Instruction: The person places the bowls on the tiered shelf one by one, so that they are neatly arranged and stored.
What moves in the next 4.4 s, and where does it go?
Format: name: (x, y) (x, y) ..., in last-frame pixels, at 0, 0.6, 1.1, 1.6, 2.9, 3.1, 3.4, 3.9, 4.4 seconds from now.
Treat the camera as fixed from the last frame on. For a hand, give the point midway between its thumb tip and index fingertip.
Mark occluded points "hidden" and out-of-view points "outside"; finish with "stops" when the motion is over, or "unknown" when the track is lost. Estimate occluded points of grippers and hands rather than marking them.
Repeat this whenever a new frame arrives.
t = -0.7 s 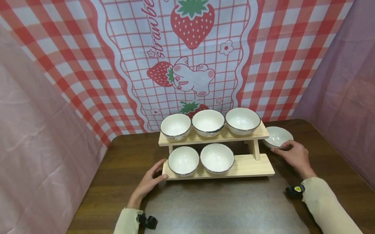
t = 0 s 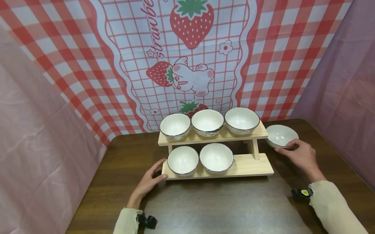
white ceramic bowl with dark rim: (281, 136) (287, 137) (290, 141) (289, 147) (260, 156) (257, 158) (254, 157) (252, 157) hidden
right hand: (284, 148) (290, 150) (294, 155) (295, 162) (272, 171) (268, 171) (265, 171) (262, 170) unknown

